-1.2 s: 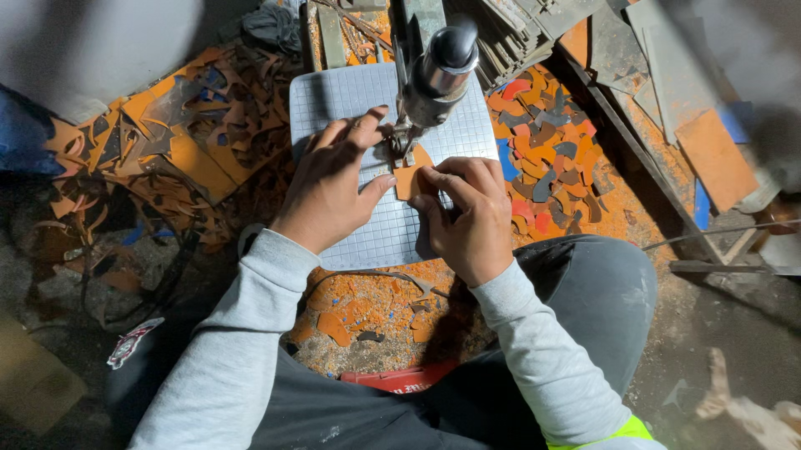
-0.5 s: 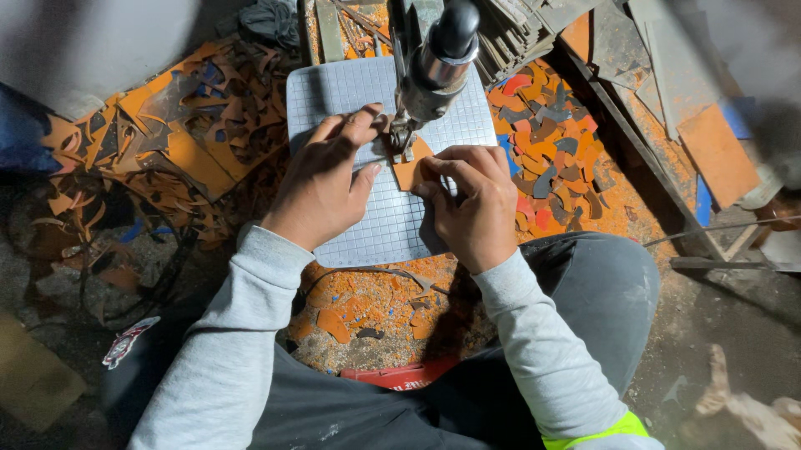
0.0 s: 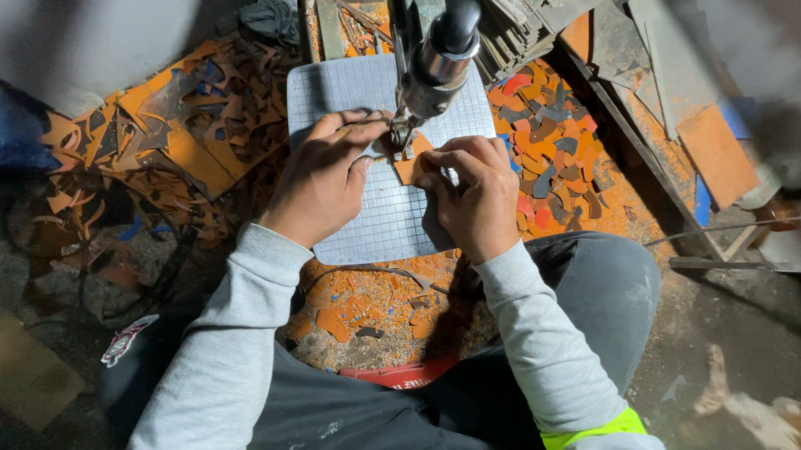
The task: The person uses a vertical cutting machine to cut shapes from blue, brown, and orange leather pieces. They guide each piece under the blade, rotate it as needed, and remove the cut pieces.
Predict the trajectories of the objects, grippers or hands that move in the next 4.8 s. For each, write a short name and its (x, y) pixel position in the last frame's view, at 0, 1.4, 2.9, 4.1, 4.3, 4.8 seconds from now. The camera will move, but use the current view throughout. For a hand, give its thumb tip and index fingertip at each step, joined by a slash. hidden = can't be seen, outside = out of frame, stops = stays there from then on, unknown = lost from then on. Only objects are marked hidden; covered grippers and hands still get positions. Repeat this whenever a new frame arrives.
curved orange leather piece: (412, 155) (400, 138) (383, 118) (380, 109) (379, 101) (454, 101)
left hand: (368, 161)/(381, 130) (383, 148)/(369, 135) (375, 135)/(365, 127) (374, 129)/(359, 130) (371, 125)/(355, 129) (333, 151)/(324, 146)
right hand: (430, 176)/(432, 158) (425, 161)/(427, 142) (421, 147)/(427, 127) (422, 134)/(436, 117) (431, 107)/(425, 97) (461, 110)/(486, 105)

